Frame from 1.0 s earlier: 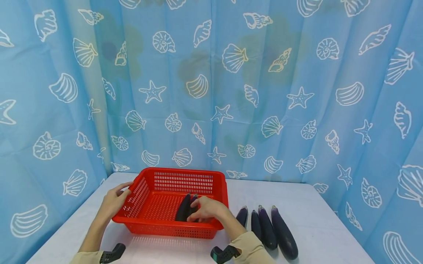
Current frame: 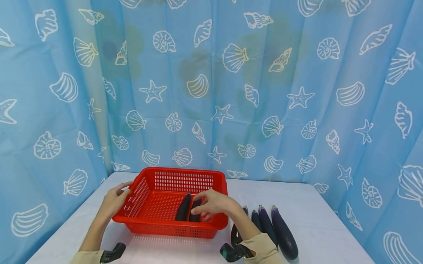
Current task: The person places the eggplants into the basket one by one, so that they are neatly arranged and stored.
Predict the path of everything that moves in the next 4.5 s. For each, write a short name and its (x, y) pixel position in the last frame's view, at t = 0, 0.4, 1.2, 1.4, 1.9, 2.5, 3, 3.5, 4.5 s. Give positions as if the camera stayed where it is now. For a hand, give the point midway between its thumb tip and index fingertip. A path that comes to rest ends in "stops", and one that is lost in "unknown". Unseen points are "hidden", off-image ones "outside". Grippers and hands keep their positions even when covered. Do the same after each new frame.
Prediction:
right hand: (197, 204) (199, 203) (210, 198) (215, 197) (228, 197) (237, 204) (247, 206) (263, 210) (276, 220)

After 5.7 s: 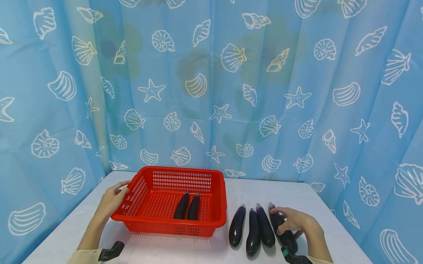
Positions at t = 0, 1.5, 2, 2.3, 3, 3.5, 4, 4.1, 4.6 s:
large dark purple eggplant: (282, 230) (277, 218) (270, 209) (265, 207) (252, 207) (246, 208) (242, 207) (241, 207) (238, 207)
right hand: (275, 218) (271, 205) (265, 198) (261, 197) (248, 196) (242, 197) (239, 197) (239, 196) (236, 195)

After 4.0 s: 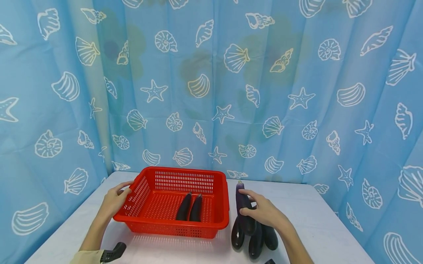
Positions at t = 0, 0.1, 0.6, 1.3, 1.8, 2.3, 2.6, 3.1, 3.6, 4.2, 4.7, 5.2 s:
large dark purple eggplant: (245, 209) (245, 209) (241, 209) (237, 209) (234, 208) (230, 205) (227, 204) (221, 200) (217, 197) (210, 200) (204, 201) (198, 203)
right hand: (242, 198) (242, 198) (238, 197) (234, 195) (233, 193) (229, 191) (227, 190) (222, 186) (218, 185) (211, 187) (205, 188) (199, 190)

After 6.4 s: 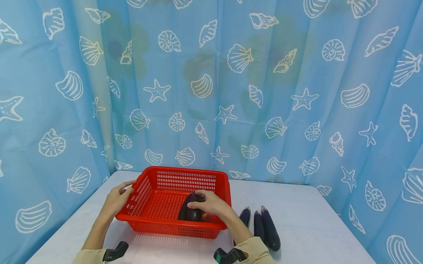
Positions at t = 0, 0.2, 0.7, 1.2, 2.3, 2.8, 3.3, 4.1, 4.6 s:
slender dark eggplant: (184, 209) (184, 209) (183, 207) (173, 206) stops
right hand: (196, 197) (197, 198) (197, 200) (198, 200) (203, 197) (208, 196) (214, 195) (224, 196) (228, 195)

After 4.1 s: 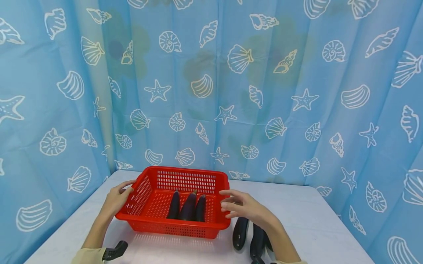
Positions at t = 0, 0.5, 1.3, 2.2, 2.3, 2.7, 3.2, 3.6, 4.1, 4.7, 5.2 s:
right hand: (223, 196) (228, 195) (233, 194) (238, 204) (239, 205) (244, 207) (253, 207) (259, 205) (266, 207) (272, 211) (271, 214)

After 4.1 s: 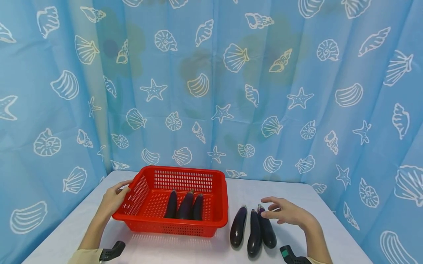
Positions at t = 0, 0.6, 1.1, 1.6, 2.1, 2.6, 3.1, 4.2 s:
right hand: (263, 205) (269, 208) (268, 211) (264, 215) stops

